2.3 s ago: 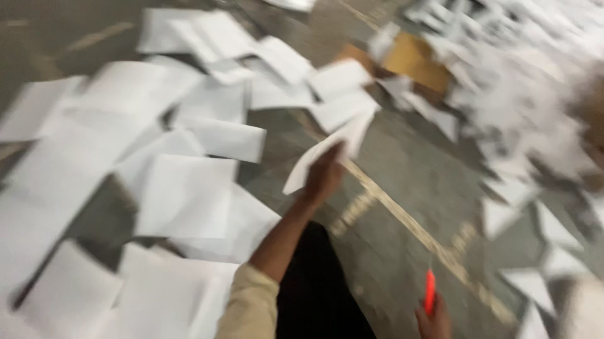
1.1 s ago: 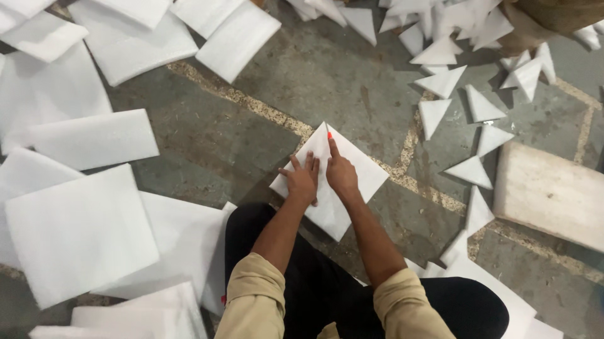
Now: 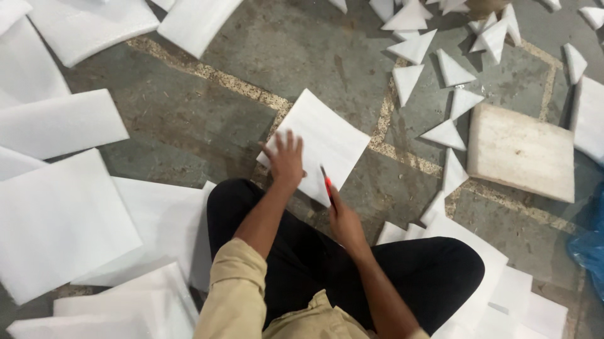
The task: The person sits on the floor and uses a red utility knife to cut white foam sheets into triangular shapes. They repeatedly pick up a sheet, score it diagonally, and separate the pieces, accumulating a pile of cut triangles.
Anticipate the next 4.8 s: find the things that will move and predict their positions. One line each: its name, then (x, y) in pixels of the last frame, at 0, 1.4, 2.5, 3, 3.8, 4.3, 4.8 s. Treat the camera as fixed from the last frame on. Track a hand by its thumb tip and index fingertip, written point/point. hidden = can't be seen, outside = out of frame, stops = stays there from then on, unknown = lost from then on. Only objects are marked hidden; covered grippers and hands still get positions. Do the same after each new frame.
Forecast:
red utility knife: (327, 185) (327, 161) (333, 200) (323, 118) (380, 154) (366, 156) (373, 162)
white square foam sheet: (314, 147) (319, 147) (319, 143) (322, 148) (338, 155) (329, 166) (319, 168)
left hand: (305, 177)/(299, 135) (312, 173)/(300, 134) (312, 175)/(306, 142) (314, 172)/(308, 131) (314, 166)/(314, 136) (319, 149)/(309, 137) (303, 156)/(298, 148)
right hand: (331, 206)/(334, 182) (328, 183)/(332, 160) (336, 221)/(338, 195) (324, 140)/(328, 117) (374, 175)/(378, 168) (351, 158)/(346, 158) (359, 169)/(362, 164)

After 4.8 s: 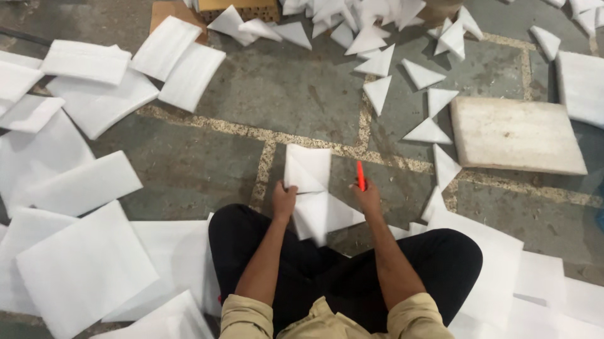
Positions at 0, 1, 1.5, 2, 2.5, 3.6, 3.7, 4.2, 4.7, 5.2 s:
red utility knife: (361, 176) (388, 179) (358, 188) (345, 190) (336, 193) (432, 1) (365, 91) (321, 164) (373, 144) (368, 169)
white square foam sheet: (311, 191) (293, 179) (315, 199) (297, 216) (281, 185) hidden hidden hidden hidden hidden
white square foam sheet: (87, 268) (87, 268) (87, 268) (87, 268) (87, 268) (87, 268) (87, 268) (87, 268) (87, 268) (80, 242)
left hand: (294, 183)/(289, 178) (283, 181)/(268, 174) (295, 207)/(294, 186) (263, 199)/(254, 190) (269, 172)/(263, 161) (283, 75)/(265, 39) (276, 147)/(274, 113) (278, 152)/(274, 144) (178, 196)/(124, 201) (118, 216)/(91, 208)
right hand: (348, 185)/(352, 180) (368, 187)/(372, 194) (338, 209)/(348, 180) (332, 200)/(339, 195) (330, 221)/(325, 201) (405, 23)/(409, 18) (361, 100)/(365, 96) (320, 170)/(327, 167) (356, 147)/(360, 140) (353, 178)/(358, 169)

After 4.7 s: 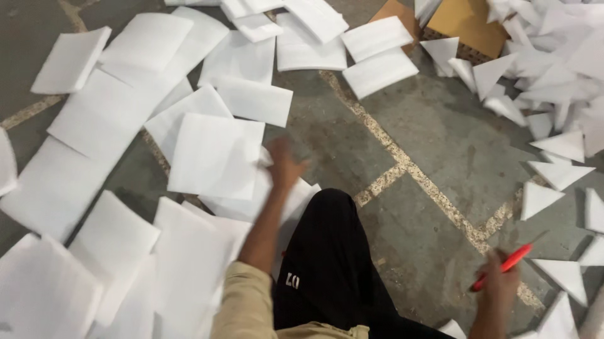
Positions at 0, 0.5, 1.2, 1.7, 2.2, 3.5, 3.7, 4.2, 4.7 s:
red utility knife: (512, 260) (482, 275) (445, 266) (438, 205) (432, 197) (438, 193) (435, 204) (407, 291) (438, 212)
white square foam sheet: (217, 155) (236, 142) (417, 237) (424, 231) (420, 228) (423, 224) (426, 220) (430, 225) (426, 231)
left hand: (310, 162)/(278, 136) (265, 143)/(256, 124) (385, 233)/(396, 202) (394, 244)/(414, 208) (393, 245)/(411, 206) (401, 242)/(412, 204) (404, 239)/(414, 201) (405, 245)/(407, 212) (402, 251)/(415, 210)
right hand: (491, 248)/(497, 245) (460, 271)/(468, 266) (434, 276)/(456, 266) (426, 225)/(442, 208) (427, 214)/(434, 198) (432, 208)/(442, 192) (430, 221)/(438, 206) (403, 314)/(415, 291) (430, 230)/(443, 213)

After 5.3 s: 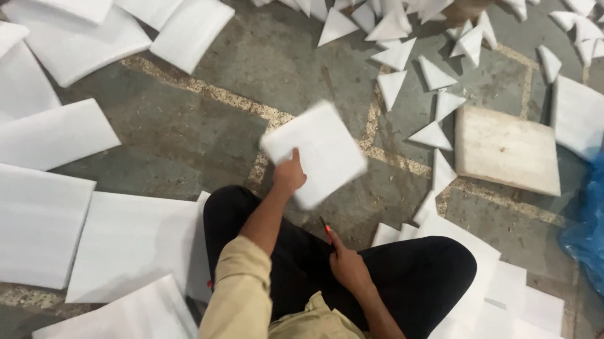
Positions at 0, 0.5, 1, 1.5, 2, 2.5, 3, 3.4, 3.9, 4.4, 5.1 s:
red utility knife: (328, 232) (319, 151) (316, 154) (352, 186) (361, 176) (336, 181) (328, 235) (385, 203) (386, 186) (382, 184) (372, 179)
white square foam sheet: (314, 154) (312, 161) (312, 162) (322, 170) (329, 183) (309, 192) (313, 241) (292, 210) (326, 218) hidden hidden
white square foam sheet: (132, 248) (132, 248) (132, 248) (132, 248) (132, 248) (132, 248) (132, 248) (132, 248) (132, 248) (114, 241) (290, 127)
left hand: (306, 185)/(297, 150) (304, 189)/(301, 147) (304, 190)/(300, 147) (305, 195)/(305, 163) (324, 173)/(309, 161) (294, 168)/(287, 158) (308, 258)/(306, 215) (295, 213)/(271, 189) (363, 181)/(354, 138) (196, 191)/(152, 185) (292, 172)/(308, 155)
right hand: (335, 252)/(333, 227) (320, 173)/(323, 149) (319, 175)/(320, 154) (353, 201)/(353, 194) (348, 178)/(340, 180) (322, 198)/(321, 191) (320, 256)/(327, 216) (358, 214)/(369, 203) (382, 192)/(377, 183) (372, 189)/(368, 186) (363, 196)/(366, 183)

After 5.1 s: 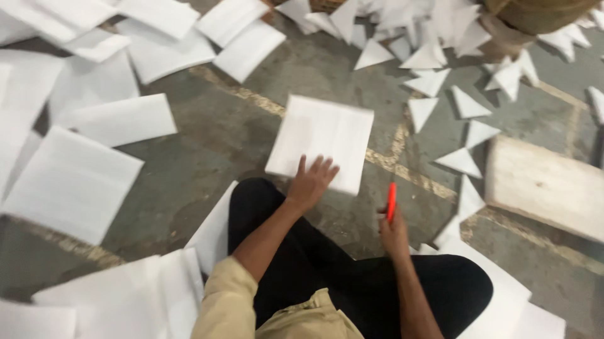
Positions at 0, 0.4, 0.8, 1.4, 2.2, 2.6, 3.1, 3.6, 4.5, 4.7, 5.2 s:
red utility knife: (392, 202) (341, 177) (327, 134) (337, 229) (336, 133) (336, 165) (342, 194) (337, 146) (346, 161) (344, 147) (344, 228)
white square foam sheet: (321, 144) (326, 171) (329, 179) (328, 167) (334, 178) (333, 168) (338, 170) (337, 177) (341, 177) (341, 178) (342, 169)
left hand: (315, 181)/(332, 167) (311, 189)/(311, 149) (313, 195)/(314, 151) (312, 184)/(313, 142) (322, 192)/(318, 153) (321, 183)/(318, 146) (327, 189)/(318, 161) (327, 193)/(321, 155) (332, 195)/(330, 156) (332, 196)/(330, 159) (334, 187)/(331, 153)
right hand: (381, 217)/(386, 205) (341, 201)/(347, 176) (327, 150)/(329, 132) (341, 248)/(341, 224) (336, 152)/(338, 133) (338, 183)/(339, 167) (342, 215)/(346, 195) (339, 166)/(341, 149) (345, 182)/(350, 162) (344, 165)/(348, 147) (347, 248)/(349, 228)

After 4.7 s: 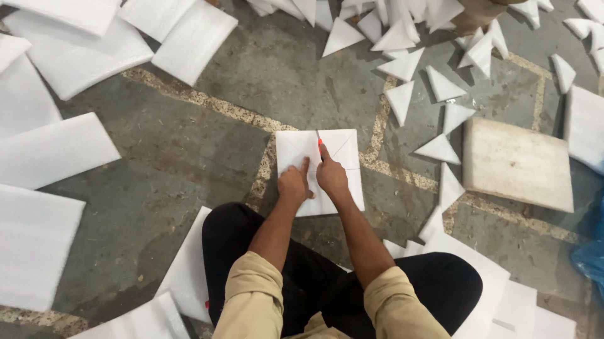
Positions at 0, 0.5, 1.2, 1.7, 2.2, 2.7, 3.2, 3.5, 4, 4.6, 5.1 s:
red utility knife: (320, 144) (331, 233) (379, 184) (345, 191) (330, 241) (403, 202) (388, 198) (374, 195) (349, 194) (353, 211) (356, 210)
white square foam sheet: (319, 172) (320, 163) (332, 190) (319, 202) (310, 254) (300, 208) (357, 47) hidden hidden hidden hidden
white square foam sheet: (36, 247) (36, 247) (36, 247) (36, 247) (36, 247) (36, 247) (36, 247) (36, 247) (36, 247) outside (113, 127)
left hand: (314, 198)/(306, 157) (315, 189)/(306, 152) (317, 177)/(305, 166) (306, 186)/(301, 173) (310, 251)/(309, 219) (306, 220)/(293, 187) (338, 97)/(323, 55) (176, 203)/(92, 197) outside (45, 323)/(20, 319) (38, 247)/(10, 244)
right hand: (322, 164)/(324, 143) (336, 254)/(336, 231) (363, 187)/(357, 187) (331, 205)/(329, 196) (322, 263)/(331, 223) (372, 220)/(385, 204) (383, 200)/(378, 198) (364, 198)/(364, 195) (334, 193)/(336, 190) (346, 216)/(346, 208) (349, 217)/(350, 208)

